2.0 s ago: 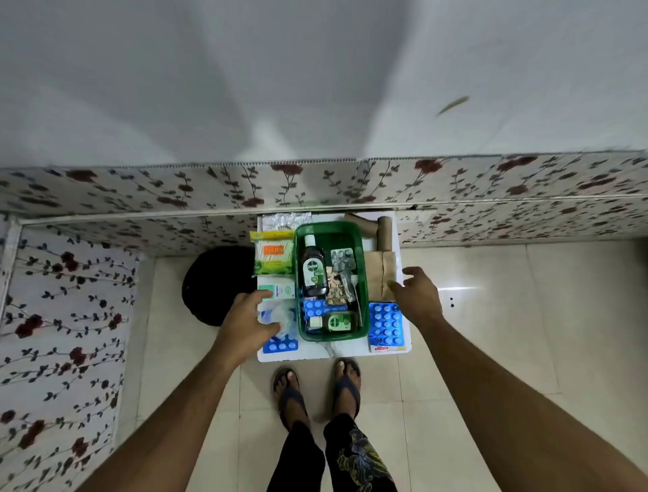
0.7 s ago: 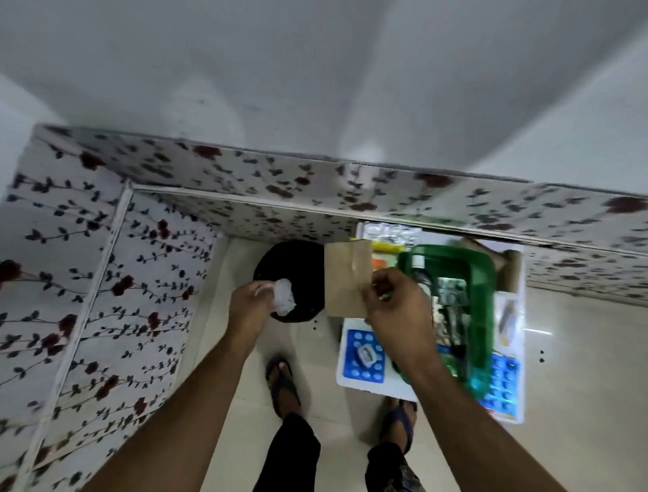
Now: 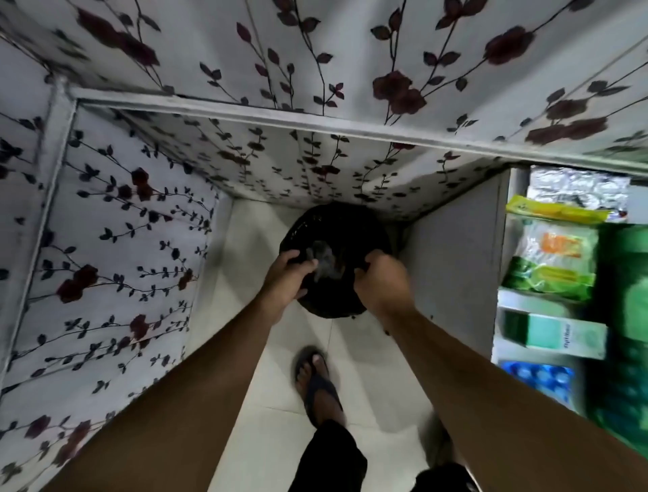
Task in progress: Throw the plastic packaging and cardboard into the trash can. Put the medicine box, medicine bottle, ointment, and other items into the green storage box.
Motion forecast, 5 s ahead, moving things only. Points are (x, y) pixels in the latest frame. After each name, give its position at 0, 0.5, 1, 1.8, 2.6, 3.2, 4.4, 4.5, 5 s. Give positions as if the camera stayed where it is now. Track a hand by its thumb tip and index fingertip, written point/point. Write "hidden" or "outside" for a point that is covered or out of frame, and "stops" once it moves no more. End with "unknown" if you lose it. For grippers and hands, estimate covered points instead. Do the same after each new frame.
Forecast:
flat brown cardboard piece: (488, 287) (392, 279) hidden hidden hidden hidden hidden hidden hidden
green and white medicine box: (557, 334) (557, 334) (561, 324) outside outside stops
left hand: (315, 262)/(302, 254) (379, 300)/(378, 280) (578, 361)/(584, 307) outside outside (596, 364)/(601, 332) outside outside outside
right hand: (362, 267)/(367, 264) (519, 315)/(499, 299) outside outside outside outside outside outside outside

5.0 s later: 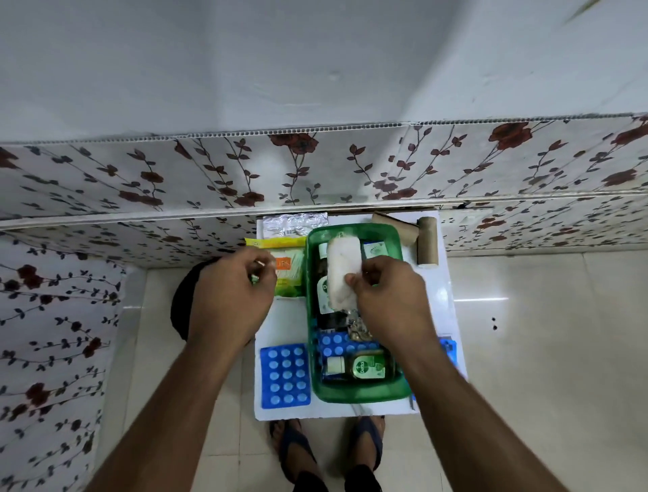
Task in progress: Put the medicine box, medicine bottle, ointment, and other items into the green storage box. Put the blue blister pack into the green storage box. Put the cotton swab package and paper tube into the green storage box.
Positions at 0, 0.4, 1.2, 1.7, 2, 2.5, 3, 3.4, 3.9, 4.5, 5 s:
white gauze roll: (344, 272) (323, 270) stops
blue blister pack: (285, 375) (285, 375) (282, 378) (323, 336) (378, 349) (385, 360) (380, 362) (380, 362) (380, 362) (380, 362) hidden
blue blister pack: (448, 351) (448, 351) (436, 367) (472, 351) (485, 347) (467, 350) (336, 360) (332, 357) stops
yellow-green cotton swab package: (283, 267) (283, 267) (283, 267) (283, 267) (283, 267) (283, 267) (283, 267) (283, 267) (275, 270) (352, 312) (376, 348)
brown paper tube: (427, 241) (427, 241) (427, 241) (427, 241) (427, 241) (427, 241) (427, 241) (427, 241) (422, 236) (446, 260) (434, 272)
left hand: (270, 262)/(276, 258) (254, 305)/(258, 300) (287, 380)/(258, 371) (326, 334)/(324, 304) (359, 341)/(364, 304) (355, 326)/(359, 299) (260, 329)/(266, 315) (251, 310)/(250, 295) (282, 272)/(270, 274) (348, 330)/(339, 289) (362, 352)/(361, 315)
right hand: (353, 272)/(356, 265) (327, 265)/(338, 259) (438, 365)/(462, 344) (478, 338)/(486, 332) (492, 330)/(494, 323) (473, 332)/(473, 326) (357, 353)/(360, 305) (374, 315)/(382, 291) (424, 222)/(423, 247) (441, 268)/(447, 254) (438, 286)/(438, 266)

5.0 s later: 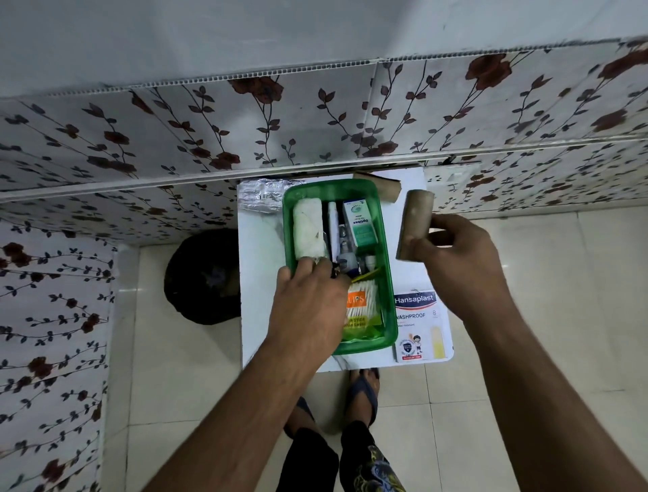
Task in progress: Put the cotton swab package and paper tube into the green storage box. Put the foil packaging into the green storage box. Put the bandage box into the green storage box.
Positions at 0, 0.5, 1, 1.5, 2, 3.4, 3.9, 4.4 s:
yellow-green cotton swab package: (358, 304) (347, 297) stops
brown paper tube: (414, 225) (333, 218) stops
brown paper tube: (379, 186) (379, 186) (379, 186) (370, 175) (407, 187) (354, 213) (361, 215) (361, 215)
silver foil packaging: (264, 195) (264, 195) (265, 197) (270, 192) (303, 205) (314, 236) (315, 227) (329, 237)
left hand: (344, 308)/(343, 272) (252, 272)/(242, 244) (258, 205)/(238, 196) (264, 196)/(238, 185) (294, 231)/(280, 239) (318, 272)/(308, 210) (326, 250)/(324, 224) (427, 267)/(435, 260)
right hand: (417, 237)/(418, 219) (342, 226)/(345, 220) (411, 177)/(406, 157) (378, 179)/(388, 193) (417, 194)/(416, 195) (356, 220)/(380, 219) (431, 273)/(442, 267) (436, 324)/(446, 318)

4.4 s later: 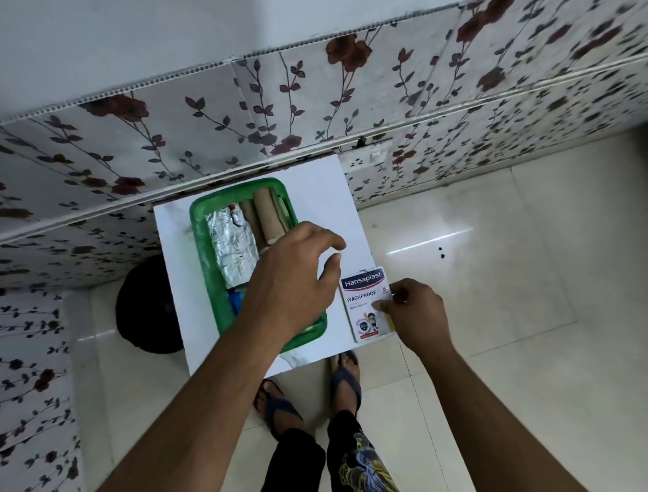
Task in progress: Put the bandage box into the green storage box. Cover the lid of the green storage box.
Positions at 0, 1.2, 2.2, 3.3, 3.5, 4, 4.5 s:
Hansaplast bandage box: (368, 303) (215, 242) (208, 233) (208, 233) (208, 233) hidden hidden
Hansaplast bandage box: hidden (324, 276) (257, 302) (257, 302) (257, 302) hidden hidden
green lid with yellow label: hidden hidden hidden (130, 304) (199, 279) (241, 272) (259, 273)
green storage box: (258, 266) (258, 266) (258, 266) (272, 265) (258, 271) (262, 272) (262, 276)
left hand: (335, 254)/(344, 245) (234, 256)/(213, 218) (189, 286)/(196, 271) (145, 290)/(124, 312) (228, 270)/(214, 270) (196, 249)/(175, 232) (218, 264)/(208, 242)
right hand: (376, 304)/(385, 296) (328, 271)/(337, 254) (282, 258)/(303, 246) (320, 273)/(315, 267) (304, 273)/(298, 268) (317, 260)/(314, 248) (295, 258)/(299, 236)

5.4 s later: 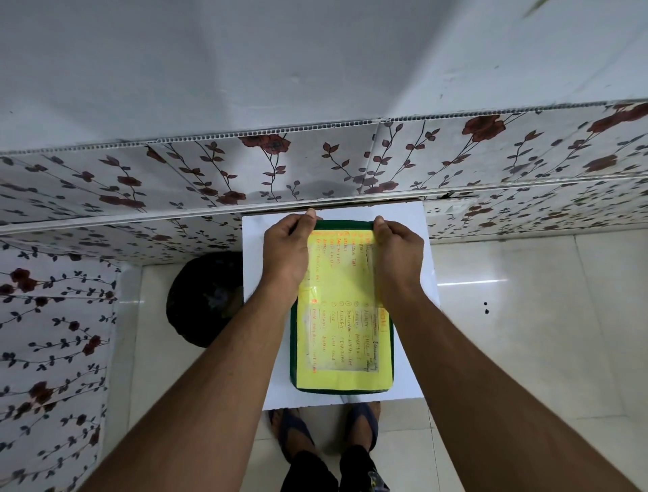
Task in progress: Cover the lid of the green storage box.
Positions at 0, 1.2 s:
left hand: (316, 211)/(325, 227) (324, 374)/(319, 346)
right hand: (379, 218)/(365, 228) (368, 368)/(375, 318)

